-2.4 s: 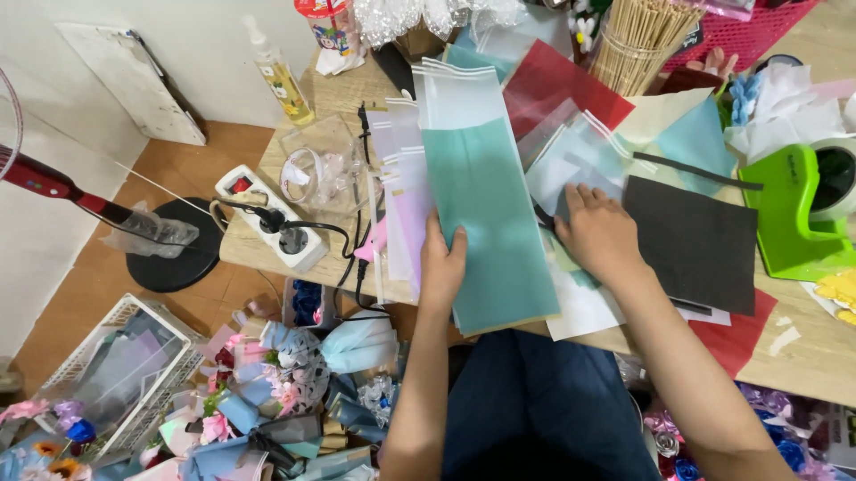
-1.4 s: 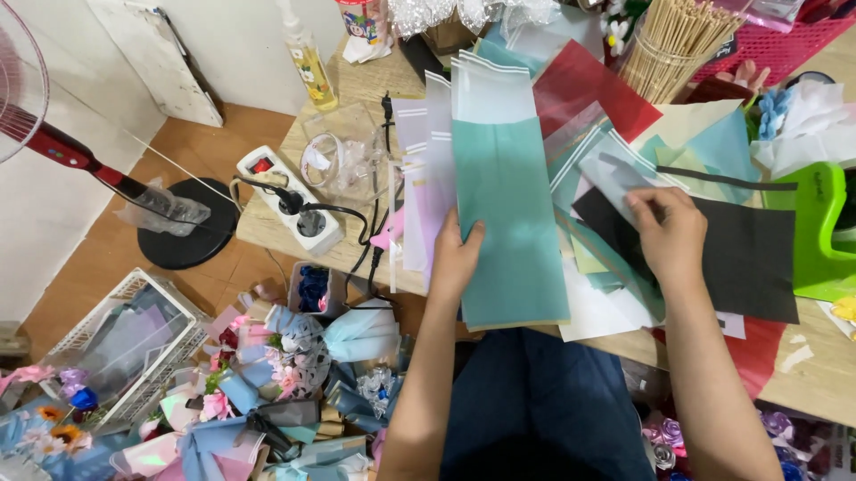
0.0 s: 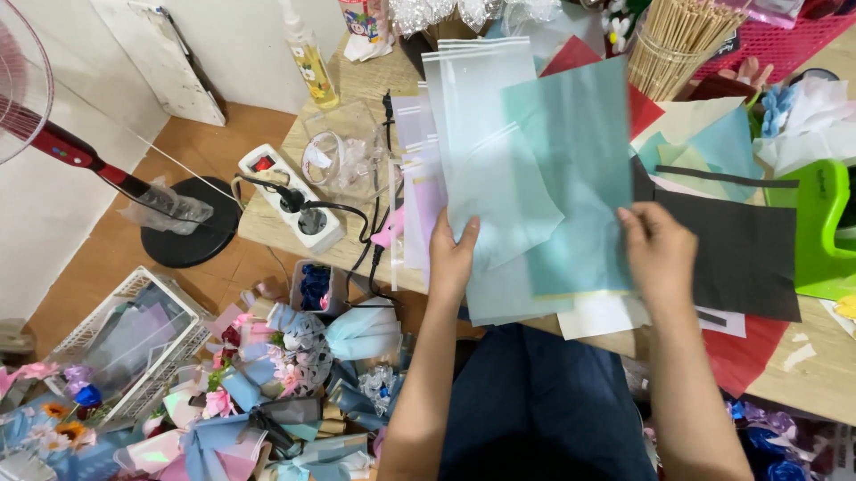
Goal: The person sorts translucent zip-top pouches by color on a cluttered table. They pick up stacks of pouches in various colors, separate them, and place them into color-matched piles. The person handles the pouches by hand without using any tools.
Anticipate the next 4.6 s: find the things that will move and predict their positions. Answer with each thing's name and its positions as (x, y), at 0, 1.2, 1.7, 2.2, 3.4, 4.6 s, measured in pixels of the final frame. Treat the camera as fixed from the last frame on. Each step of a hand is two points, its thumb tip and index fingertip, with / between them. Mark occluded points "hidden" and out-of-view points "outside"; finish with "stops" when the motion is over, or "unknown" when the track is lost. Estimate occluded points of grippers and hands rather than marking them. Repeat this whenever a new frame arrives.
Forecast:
stack of long pale blue pouches: (488, 167) (501, 184) (489, 185) (489, 184) (487, 183) (500, 193)
small pale blue pouch: (502, 200) (497, 203) (480, 205) (481, 201) (482, 198) (505, 222)
long teal gold-edged pouch: (572, 180) (725, 217) stops
wide teal gold-bordered pouch: hidden (581, 168) (581, 168) (584, 174) (823, 207) (723, 232)
left hand: (474, 218)/(466, 196) (468, 220)/(452, 195) (461, 220)/(448, 199) (460, 216)/(446, 195) (462, 215)/(454, 192) (482, 226)/(468, 199)
right hand: (626, 213)/(627, 216) (600, 248)/(596, 226) (570, 260)/(595, 220) (601, 230)/(592, 222) (786, 186)/(789, 215) (654, 178)/(647, 178)

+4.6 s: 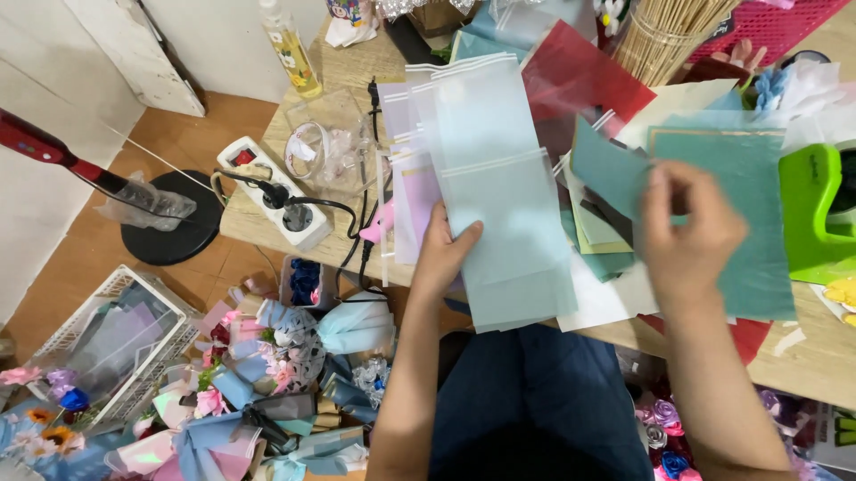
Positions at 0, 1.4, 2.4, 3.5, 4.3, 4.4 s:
stack of long pale blue pouches: (495, 187) (499, 149) (474, 127) (533, 122) (548, 128) (538, 128)
small pale blue pouch: (500, 218) (550, 221) hidden hidden hidden hidden
wide teal gold-bordered pouch: (722, 220) (722, 220) (722, 220) (716, 221) (712, 269) (712, 269)
small teal gold-edged pouch: (611, 167) (501, 234) (473, 224) (512, 244) (570, 264) (576, 262)
narrow teal gold-edged pouch: hidden (601, 242) (513, 245) (534, 269) (593, 265) (604, 257)
left hand: (477, 222)/(461, 194) (487, 226)/(445, 180) (477, 217)/(471, 197) (506, 251)/(492, 216) (548, 270)/(512, 232) (535, 270)/(514, 239)
right hand: (655, 172)/(649, 172) (620, 259)/(624, 257) (500, 330)/(483, 314) (682, 267)/(682, 245) (604, 286)/(616, 277) (616, 280)/(624, 279)

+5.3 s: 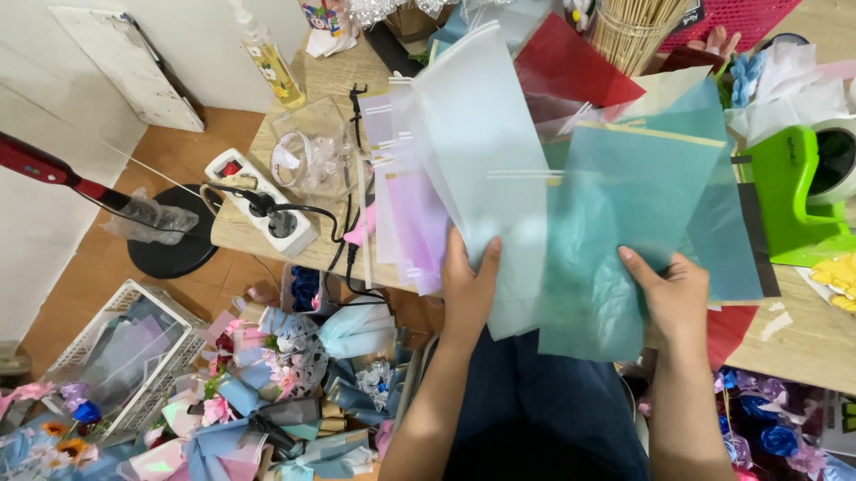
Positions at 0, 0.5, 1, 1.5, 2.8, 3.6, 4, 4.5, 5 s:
stack of long pale blue pouches: (488, 180) (463, 195) (456, 192) stops
small pale blue pouch: (515, 234) (498, 237) (488, 226) stops
long teal gold-edged pouch: (722, 227) (722, 227) (698, 105) hidden (586, 213) (584, 220) stops
small teal gold-edged pouch: (595, 261) (694, 262) (701, 258) hidden (702, 226) (616, 276) (615, 300) (602, 259) (659, 248)
narrow teal gold-edged pouch: (626, 238) (714, 245) (724, 238) hidden (702, 213) (622, 260) (656, 268) (609, 204) (675, 199)
left hand: (494, 239)/(472, 210) (458, 235)/(435, 187) (570, 313)/(574, 266) (593, 317)/(565, 247) (585, 281)/(566, 236) (605, 295)/(542, 222) (578, 311)/(563, 237) (574, 269)/(538, 209) (563, 270)/(540, 219)
right hand: (623, 250)/(631, 249) (723, 247)/(756, 249) (753, 241)/(780, 240) unknown

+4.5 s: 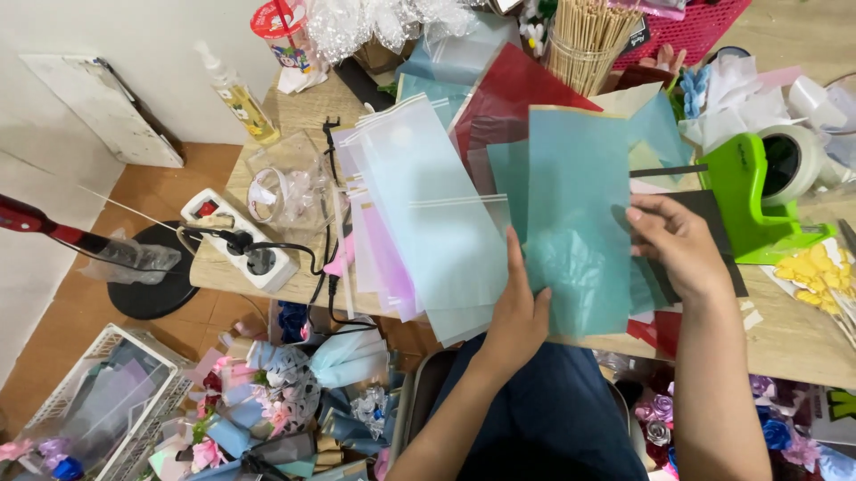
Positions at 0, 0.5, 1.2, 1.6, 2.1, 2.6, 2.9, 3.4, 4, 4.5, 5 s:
stack of long pale blue pouches: (431, 214) (431, 214) (432, 219) (436, 219) (422, 206) (460, 238) (467, 236) (472, 245) (507, 353) (556, 345) (534, 340)
small pale blue pouch: (461, 253) (461, 253) (450, 256) (455, 257) (436, 245) (462, 275) (465, 281) (472, 285) hidden hidden hidden
long teal gold-edged pouch: (510, 187) (510, 187) (510, 187) (510, 187) (510, 187) (563, 251) (566, 249) (638, 212) (511, 247) (549, 230) (525, 228)
wide teal gold-bordered pouch: (642, 287) (642, 287) (642, 287) (642, 287) (642, 287) (611, 205) (611, 201) (587, 209) (526, 233) (564, 223) (536, 221)
small teal gold-edged pouch: (575, 274) (630, 259) (556, 261) (558, 262) (558, 262) (565, 259) (586, 263) (675, 238) (524, 261) hidden hidden
narrow teal gold-edged pouch: (578, 220) (640, 210) (550, 239) (553, 241) (553, 241) (560, 241) (583, 241) (676, 213) (522, 243) (560, 231) (532, 229)
translucent lavender white-striped pouch: hidden hidden hidden hidden hidden (396, 199) (396, 199) (396, 199) (413, 214) (410, 219) (407, 225)
left hand: (549, 286)/(510, 230) (538, 289)/(512, 240) (429, 266)/(371, 248) (425, 259)/(410, 243) (392, 260)/(378, 235) (421, 272)/(398, 247) (427, 279)/(407, 267) (430, 278)/(407, 235) (452, 274)/(447, 249) (413, 266)/(393, 239) (430, 245)/(440, 227)
right hand: (630, 215)/(629, 201) (645, 245)/(659, 215) (558, 254)/(597, 204) (531, 269)/(560, 235) (526, 276)/(546, 227) (578, 256)/(646, 202) (595, 251)/(600, 232) (682, 240)/(693, 225) (538, 252)/(551, 241) (589, 243)/(590, 225) (561, 241)/(561, 220)

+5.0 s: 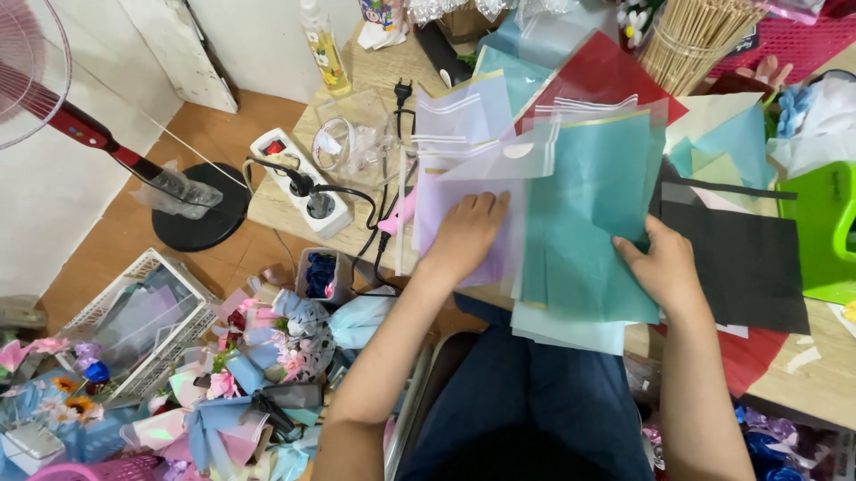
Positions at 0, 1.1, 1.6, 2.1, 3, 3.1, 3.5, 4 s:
stack of long pale blue pouches: (568, 331) (542, 327) stops
long teal gold-edged pouch: (588, 216) (586, 135) stops
narrow teal gold-edged pouch: (597, 218) (595, 150) stops
large black pouch with clear band: (736, 261) (736, 272) (658, 246) (598, 225) (580, 214) stops
medium black pouch: (688, 185) (688, 185) (688, 185) (688, 230) (625, 220) (610, 219) (611, 231) (583, 227)
pale pink pouch: hidden hidden (766, 204) (766, 204) (766, 204) (766, 204) (766, 204) (792, 198)
translucent lavender white-striped pouch: (481, 187) (503, 169) (489, 163) stops
left hand: (482, 220)/(496, 203) (562, 265)/(539, 215) (546, 215)/(538, 221) (537, 223)/(526, 226) (531, 211)/(525, 208) (533, 204)/(531, 210) (541, 225)/(525, 212) (533, 220)/(515, 202)
right hand: (618, 238)/(621, 218) (689, 305)/(708, 271) (570, 278)/(589, 232) (671, 251)/(720, 228) (602, 246)/(613, 208) (593, 246)/(617, 204) (693, 210)/(730, 179) (756, 225)/(791, 260)

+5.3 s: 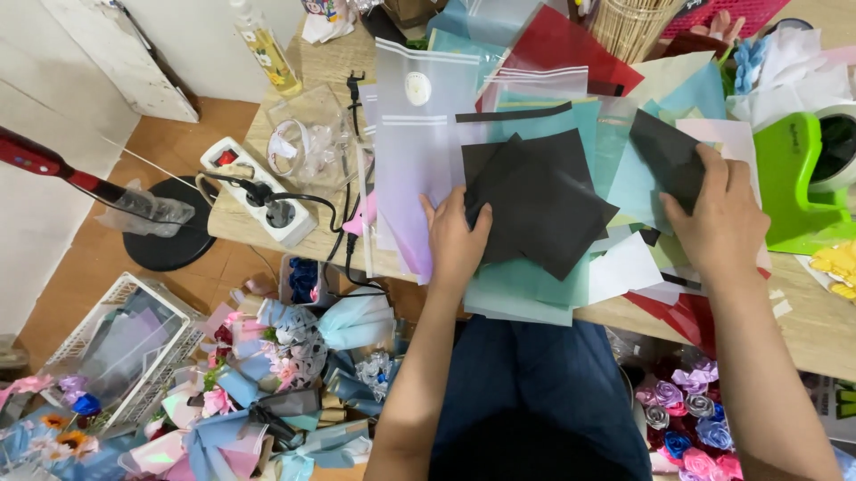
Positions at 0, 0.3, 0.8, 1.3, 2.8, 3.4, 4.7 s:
large black pouch with clear band: (528, 187) (528, 187) (528, 187) (528, 187) (547, 238) (549, 244) (582, 325)
medium black pouch: (543, 207) (543, 207) (543, 207) (543, 207) (545, 248) (556, 253) (581, 329)
small black pouch: (667, 158) (669, 130) (724, 127) (559, 214) (553, 252) (585, 254) (594, 335)
left hand: (486, 206)/(471, 192) (486, 206)/(470, 191) (493, 201)/(475, 205) (502, 203)/(485, 200) (510, 235)/(511, 225) (507, 253)/(500, 229) (531, 310)/(535, 301)
right hand: (666, 197)/(706, 149) (696, 153)/(712, 165) (707, 173)/(706, 194) (567, 241)/(569, 212) (600, 244)/(603, 224) (598, 259)/(638, 234) (672, 279)/(657, 272)

